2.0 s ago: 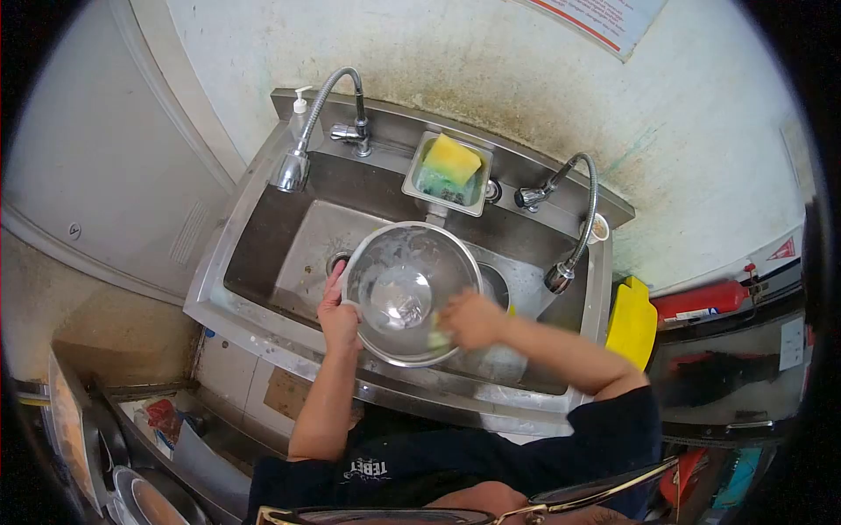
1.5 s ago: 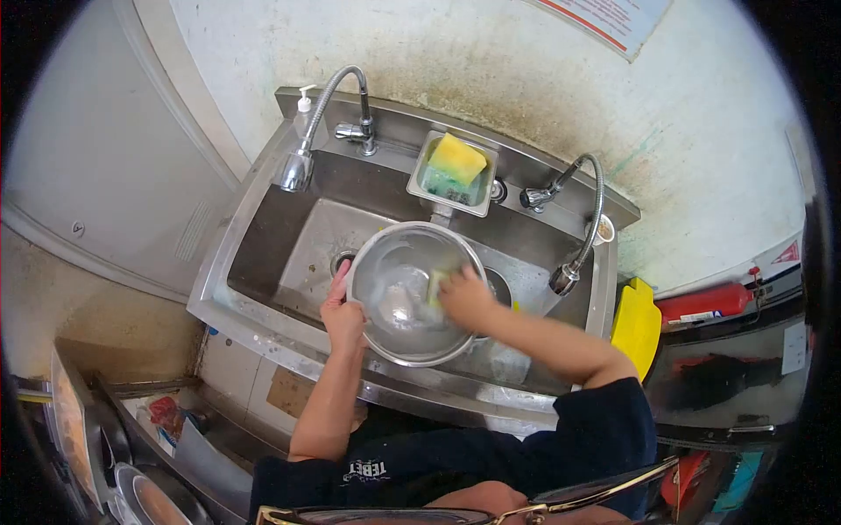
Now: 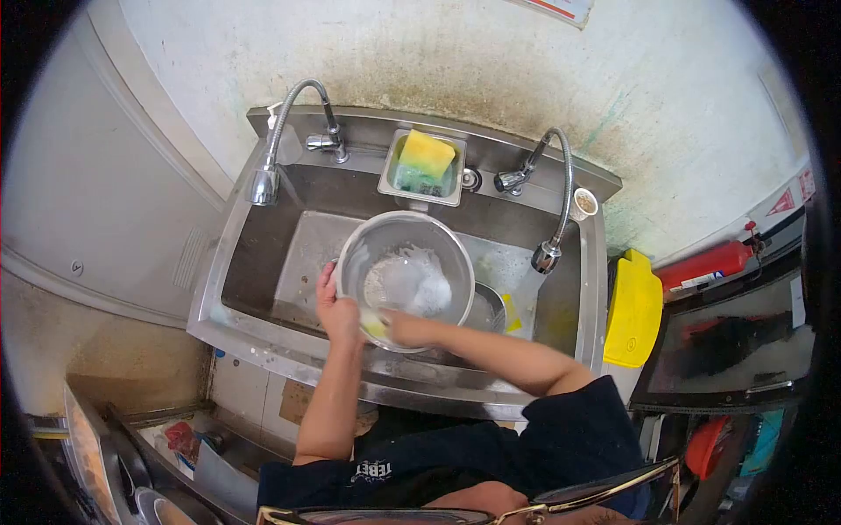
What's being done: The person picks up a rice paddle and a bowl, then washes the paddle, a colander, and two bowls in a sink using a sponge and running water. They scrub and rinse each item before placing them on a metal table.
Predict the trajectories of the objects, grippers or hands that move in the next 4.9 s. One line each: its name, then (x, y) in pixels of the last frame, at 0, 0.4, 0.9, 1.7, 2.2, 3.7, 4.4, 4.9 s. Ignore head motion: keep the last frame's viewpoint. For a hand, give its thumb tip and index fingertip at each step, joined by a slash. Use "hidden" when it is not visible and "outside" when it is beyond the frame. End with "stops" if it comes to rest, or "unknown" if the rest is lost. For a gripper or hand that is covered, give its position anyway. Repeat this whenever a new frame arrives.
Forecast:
large steel mixing bowl: (406, 280) (415, 275) (452, 288) (446, 312) (427, 304) (386, 285) (385, 305) (395, 289)
soapy yellow sponge: (373, 323) (373, 250) (442, 311) (406, 290) (426, 266) (400, 313) (430, 269) (393, 303)
left hand: (353, 296)/(338, 258) (371, 307)/(363, 266) (402, 286)/(404, 259) (382, 282)/(403, 302) (373, 283)/(387, 301) (338, 328)/(362, 306) (339, 335)/(360, 323) (343, 333)/(366, 317)
right hand: (375, 322)/(365, 310) (370, 264)/(365, 247) (459, 336)/(437, 312) (412, 292)/(420, 276) (434, 273)/(438, 263) (400, 347)/(389, 342) (435, 278)/(428, 260) (381, 323)/(374, 306)

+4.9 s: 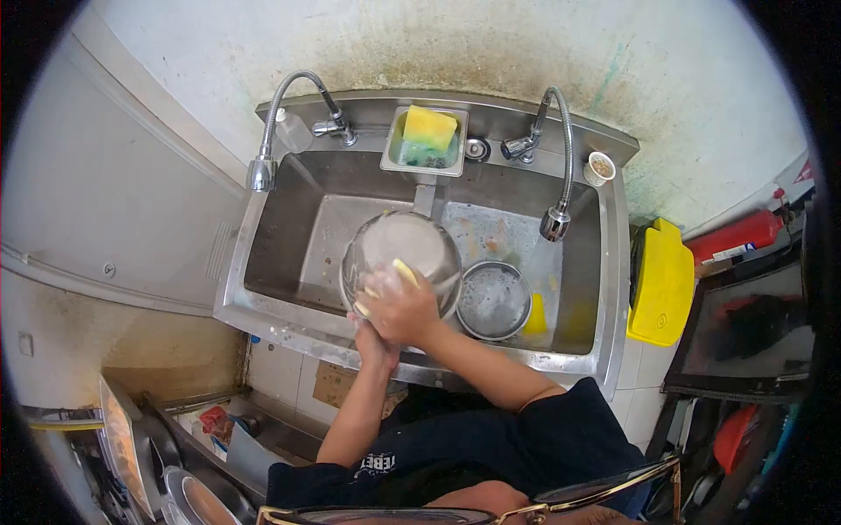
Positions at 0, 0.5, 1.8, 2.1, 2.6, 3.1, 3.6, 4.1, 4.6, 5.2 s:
large steel mixing bowl: (401, 262) (405, 270) (441, 279) (435, 264) (467, 270) (526, 290) (538, 277) (532, 281) (536, 271) (499, 259)
soapy yellow sponge: (398, 277) hidden (425, 214) (458, 275) (435, 138) stops
flexible chrome faucet sprayer: (555, 223) (555, 223) (555, 223) (555, 223) (555, 223) (555, 223) (555, 223) (555, 223) (552, 215) (530, 216)
left hand: (350, 308)/(374, 292) (347, 286)/(365, 301) (401, 269)/(401, 278) (403, 273)/(408, 279) (441, 254)/(450, 265) (534, 261)/(531, 260) (532, 254)/(532, 251) (522, 252)/(524, 246) (533, 243)/(530, 242) (456, 238)/(468, 239)
right hand: (379, 296)/(370, 279) (452, 240)/(437, 248) (432, 217)/(433, 218) (450, 295)/(441, 275) (488, 222)/(489, 212) (547, 257)/(537, 246) (518, 241)/(518, 241) (544, 238)/(532, 240) (543, 212)/(543, 207) (523, 210)/(521, 202)

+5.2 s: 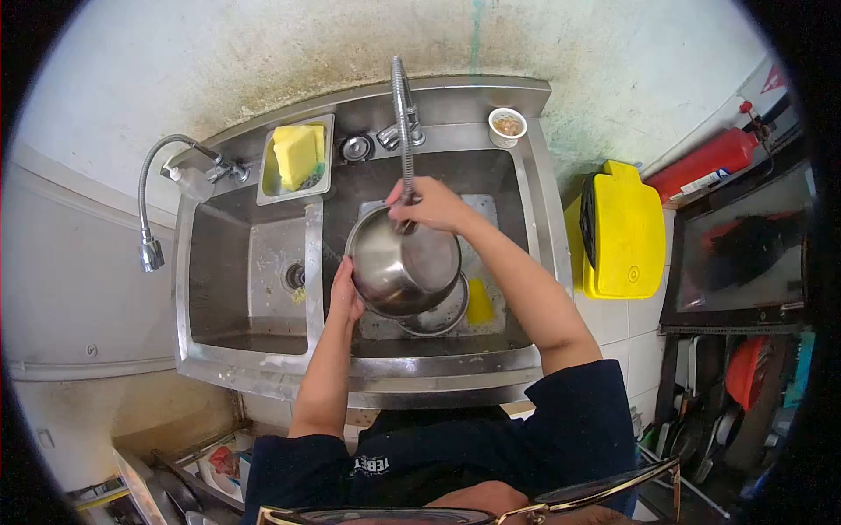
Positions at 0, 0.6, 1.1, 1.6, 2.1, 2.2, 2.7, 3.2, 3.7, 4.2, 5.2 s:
large steel mixing bowl: (403, 261) (402, 259) (422, 248) (420, 235) (414, 252) (419, 261) (425, 262) (406, 280) (428, 300) (421, 266) (439, 270)
flexible chrome faucet sprayer: (406, 214) (427, 204) (409, 216) (418, 233) (440, 186) (419, 188) (388, 234) (420, 222) (420, 222) (420, 222) (409, 224)
left hand: (349, 252)/(365, 249) (353, 241)/(373, 240) (413, 298)/(423, 284) (392, 279)/(404, 275) (374, 307)/(388, 301) (380, 312)/(394, 308) (387, 297)/(403, 294) (399, 283)/(410, 257) (475, 255)/(469, 251) (394, 298)/(394, 287) (408, 292)/(406, 276)
right hand: (394, 212)/(393, 201) (417, 200)/(419, 189) (395, 209)/(399, 200) (406, 226)/(405, 216) (430, 190)/(432, 178) (408, 185)/(410, 172) (374, 221)/(373, 214) (423, 282)/(426, 261) (446, 269)/(446, 274) (430, 307)/(437, 302) (404, 189)/(393, 184)

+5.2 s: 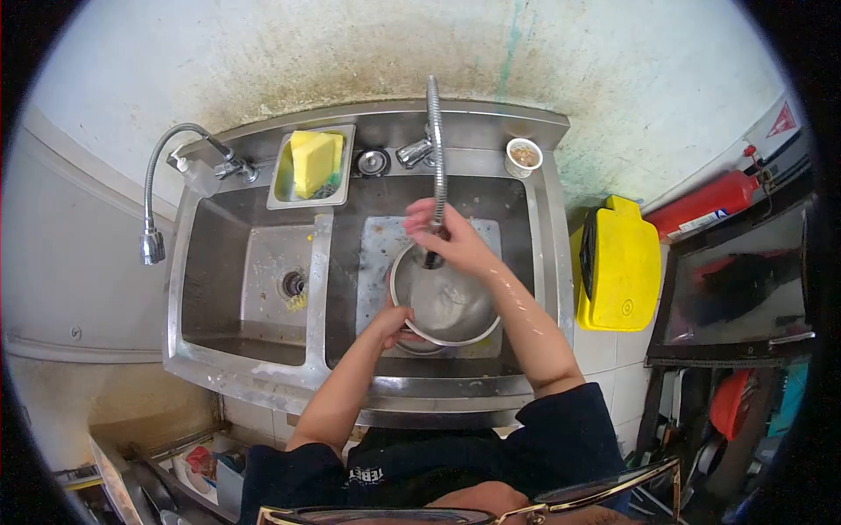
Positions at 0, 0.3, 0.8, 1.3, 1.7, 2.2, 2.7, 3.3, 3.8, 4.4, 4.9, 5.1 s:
large steel mixing bowl: (445, 293) (432, 265) (427, 293) (419, 280) (396, 278) (438, 294) (442, 272) (371, 269) (306, 331) outside hidden outside
flexible chrome faucet sprayer: (432, 248) (427, 253) (394, 240) (469, 240) (490, 226) (413, 228) (419, 255) (471, 222) hidden hidden hidden hidden
left hand: (413, 313)/(412, 296) (400, 287)/(384, 253) (385, 315)/(380, 289) (375, 293)/(383, 243) (360, 310)/(382, 298) (394, 318)/(386, 282) (401, 293)/(391, 259) (317, 316)/(327, 284) (273, 395)/(221, 368) outside unknown
right hand: (429, 212)/(416, 205) (410, 241)/(412, 236) (384, 233)/(386, 226) (449, 235)/(452, 228) (478, 223)/(480, 214) (399, 220)/(404, 214) (404, 242)/(406, 238) (460, 227)/(466, 204) (416, 324)/(414, 314) (329, 492)/(324, 481) (332, 496)/(330, 483) (333, 483)/(332, 471)

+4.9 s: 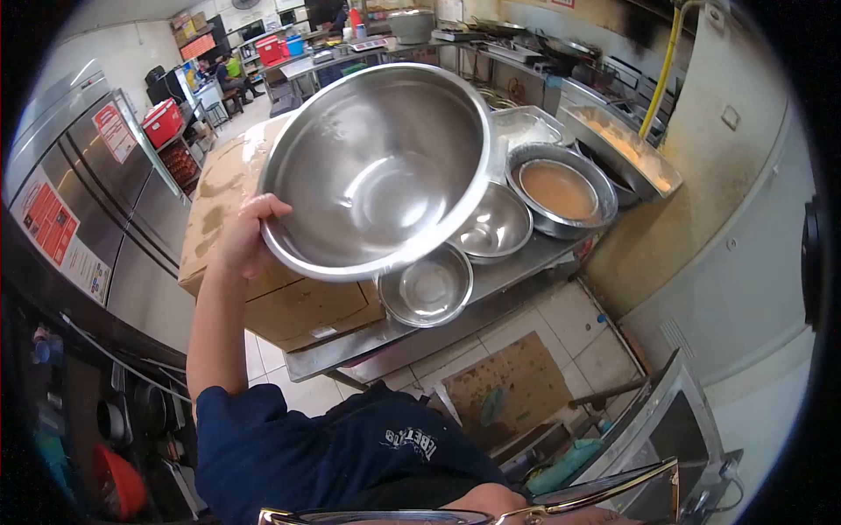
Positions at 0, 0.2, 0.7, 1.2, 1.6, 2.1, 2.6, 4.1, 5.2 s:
large steel mixing bowl: (378, 173) (447, 258) (430, 267) (427, 277) (459, 294) (459, 294) hidden hidden hidden
left hand: (281, 204)/(291, 193) (357, 266)/(366, 244) (412, 295)/(392, 271) (409, 295)/(387, 299) (499, 404)/(507, 369) outside outside outside outside
right hand: (546, 430)/(545, 427) (551, 442)/(550, 439) (570, 479)/(565, 477) outside outside outside outside outside outside

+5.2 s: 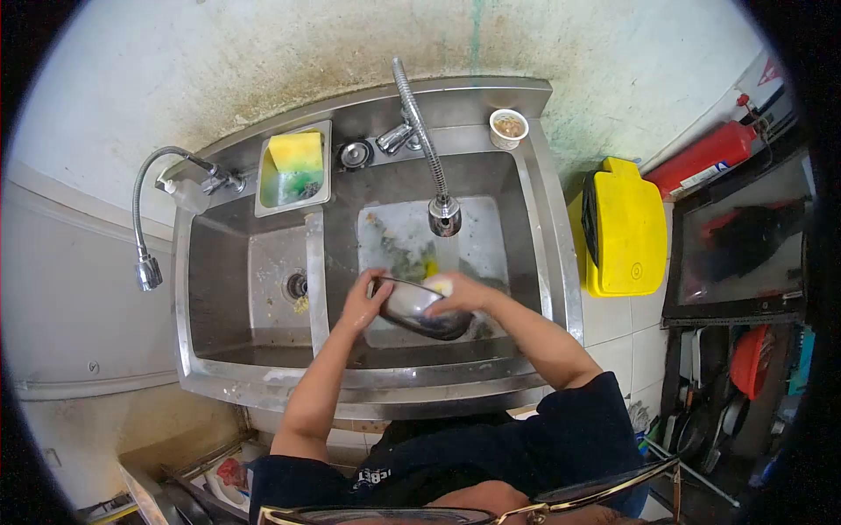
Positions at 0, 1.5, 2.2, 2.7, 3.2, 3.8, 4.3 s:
small shallow steel bowl: (420, 307) (377, 271) (373, 287) (400, 307) (452, 275) (444, 265) (395, 270)
soapy yellow sponge: (438, 286) (400, 309) (404, 269) (306, 159) stops
flexible chrome faucet sprayer: (444, 215) (444, 215) (444, 215) (444, 215) (445, 215) (437, 209) (420, 234)
left hand: (386, 281)/(376, 267) (316, 283)/(349, 263) (321, 291)/(354, 277) (365, 279)/(388, 280) (451, 260)/(452, 265) (415, 245)/(426, 242) (335, 264)/(365, 256)
right hand: (429, 316)/(421, 296) (404, 329)/(396, 319) (399, 296)/(390, 279) (354, 233)/(354, 219) (456, 197)/(443, 188) (421, 208)/(423, 197) (406, 235)/(403, 224)

